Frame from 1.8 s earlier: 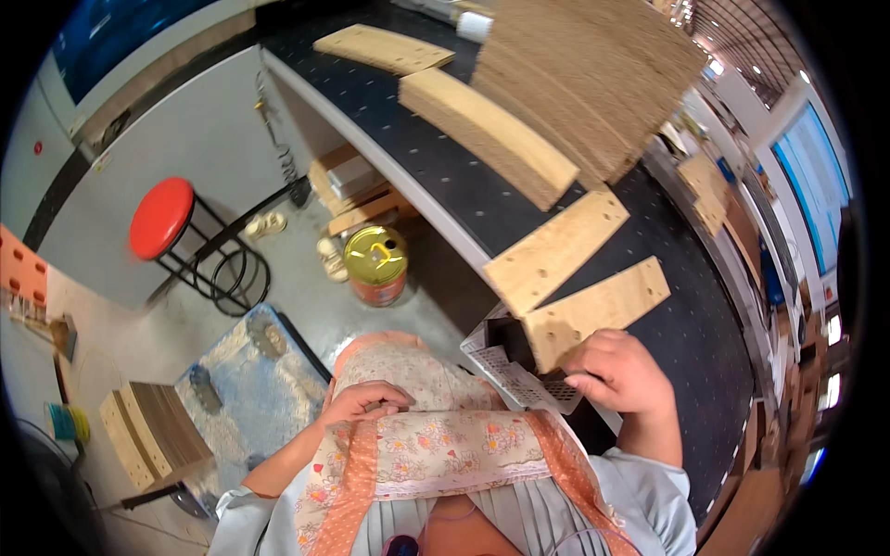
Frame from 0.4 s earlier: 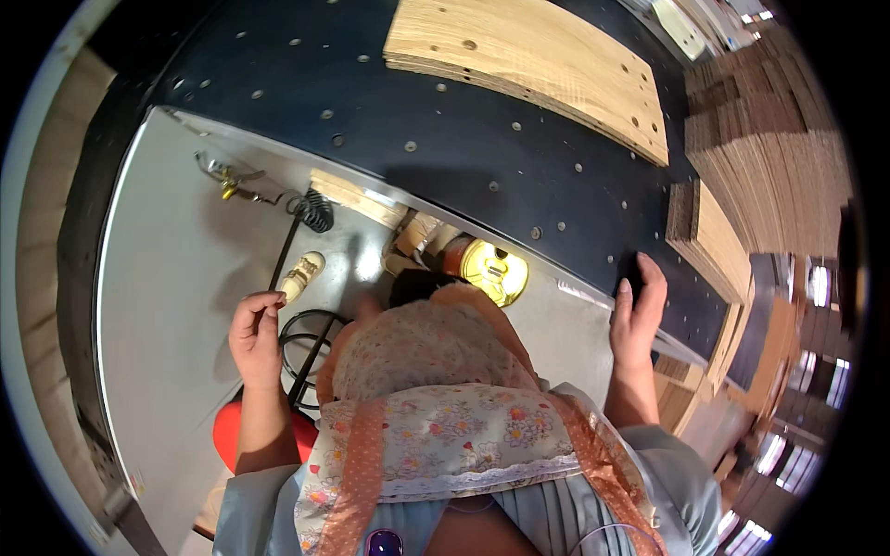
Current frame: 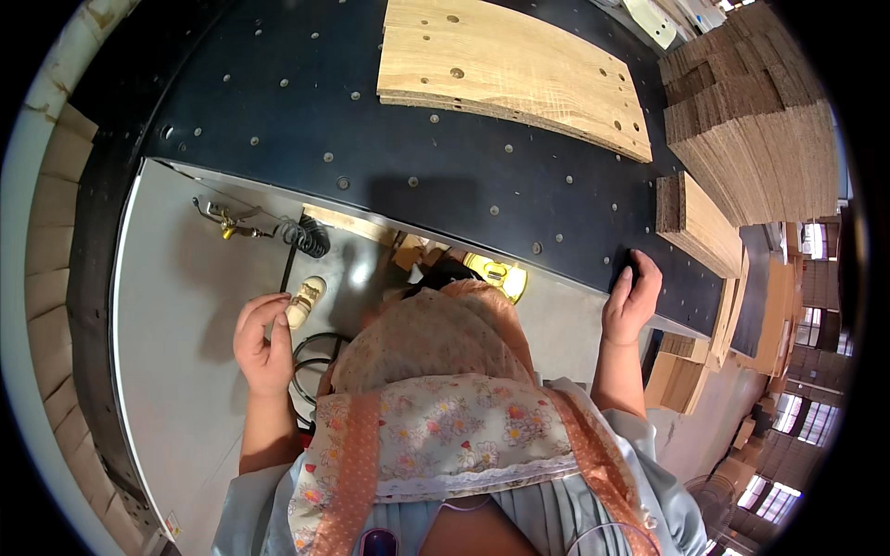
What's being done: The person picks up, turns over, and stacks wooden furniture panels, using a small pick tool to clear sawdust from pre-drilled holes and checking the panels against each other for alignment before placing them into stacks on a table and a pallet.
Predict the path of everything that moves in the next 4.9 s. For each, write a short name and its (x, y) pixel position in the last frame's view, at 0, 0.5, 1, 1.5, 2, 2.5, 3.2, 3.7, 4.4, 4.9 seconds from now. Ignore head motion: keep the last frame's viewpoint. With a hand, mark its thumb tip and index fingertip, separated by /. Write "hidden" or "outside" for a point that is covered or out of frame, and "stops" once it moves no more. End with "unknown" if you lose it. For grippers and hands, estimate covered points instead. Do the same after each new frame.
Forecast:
pair of drilled wooden panels: (517, 69) (517, 69) (517, 69) (517, 69) (517, 69) (517, 69) (517, 69) (537, 74) (493, 112) (476, 104)
left hand: (286, 316)/(289, 307) (234, 290)/(235, 275) (296, 146)/(301, 120) (318, 145)/(320, 115) (297, 143)/(292, 103) (267, 138)/(269, 114) (386, 55)/(407, 9) (500, 65)/(496, 31) (328, 70)/(316, 23) (312, 78)/(307, 44)
right hand: (629, 268)/(637, 251) (625, 273)/(632, 255) (615, 272)/(625, 256) (616, 271)/(627, 255) (616, 276)/(625, 253) (602, 291)/(611, 264) (598, 270)/(618, 249) (501, 158)/(514, 111) (600, 169)/(620, 149) (559, 124)/(582, 103)

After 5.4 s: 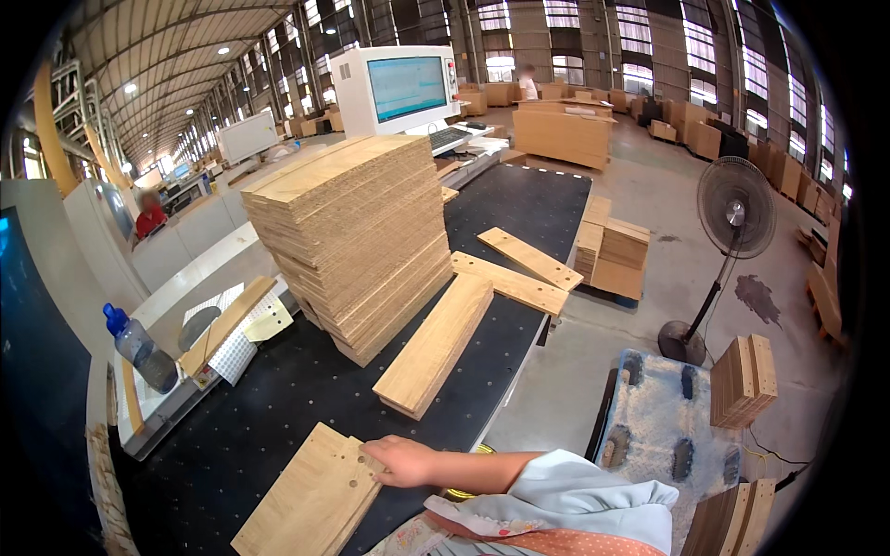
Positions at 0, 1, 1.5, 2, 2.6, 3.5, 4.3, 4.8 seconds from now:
pair of drilled wooden panels: (323, 503) (249, 454) (260, 460) stops
pair of drilled wooden panels: (282, 498) (282, 498) (282, 498) (299, 509) (312, 516) (238, 515) (240, 532) (225, 527)
left hand: outside (211, 509)/(200, 499) (228, 539)/(208, 527) outside/(230, 546) outside outside/(228, 555) outside/(258, 553) outside/(243, 553)
right hand: (377, 476)/(364, 445) (301, 408)/(303, 388) (325, 418)/(325, 390) (338, 442)/(330, 415) (362, 455)/(359, 426) (336, 463)/(308, 433) (339, 469)/(326, 463) (321, 479)/(313, 470)

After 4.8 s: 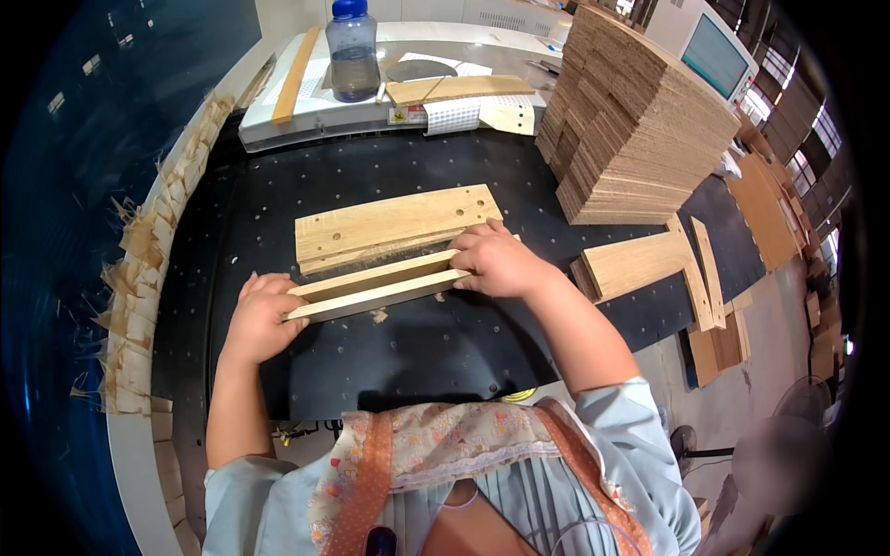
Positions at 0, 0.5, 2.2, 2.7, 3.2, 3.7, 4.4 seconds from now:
pair of drilled wooden panels: (378, 284) (399, 233) (293, 262) (387, 289) (452, 354) (393, 321) (391, 334)
left hand: (304, 324)/(303, 309) (352, 303)/(354, 274) (298, 300)/(293, 289) (335, 296)/(329, 291) (423, 381)/(417, 370) (377, 348)/(370, 336) (350, 370)/(353, 349)
right hand: (463, 287)/(461, 272) (428, 250)/(425, 240) (514, 259)/(512, 241) (508, 310)/(512, 266) (515, 348)/(507, 315) (442, 325)/(422, 286) (421, 345)/(413, 338)

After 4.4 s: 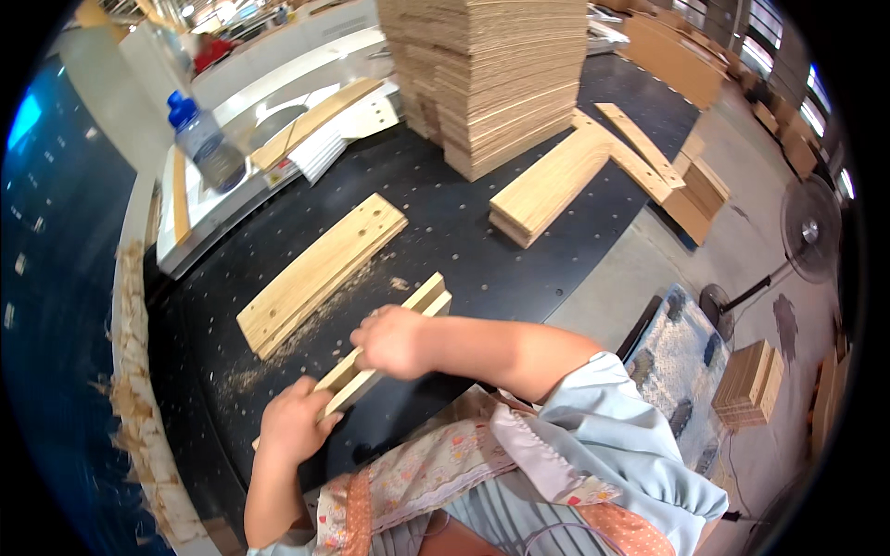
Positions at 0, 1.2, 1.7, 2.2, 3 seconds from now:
pair of drilled wooden panels: (355, 373) (526, 229) (560, 182) (587, 184) (645, 146)
left hand: (340, 420)/(332, 402) (540, 266)/(545, 269) (587, 208)/(573, 179) (575, 165)/(566, 149) (585, 286)/(583, 240)
right hand: (388, 368)/(379, 366) (592, 306)/(571, 232) (595, 282)/(598, 214) (619, 254)/(603, 200) (662, 213)/(670, 178)

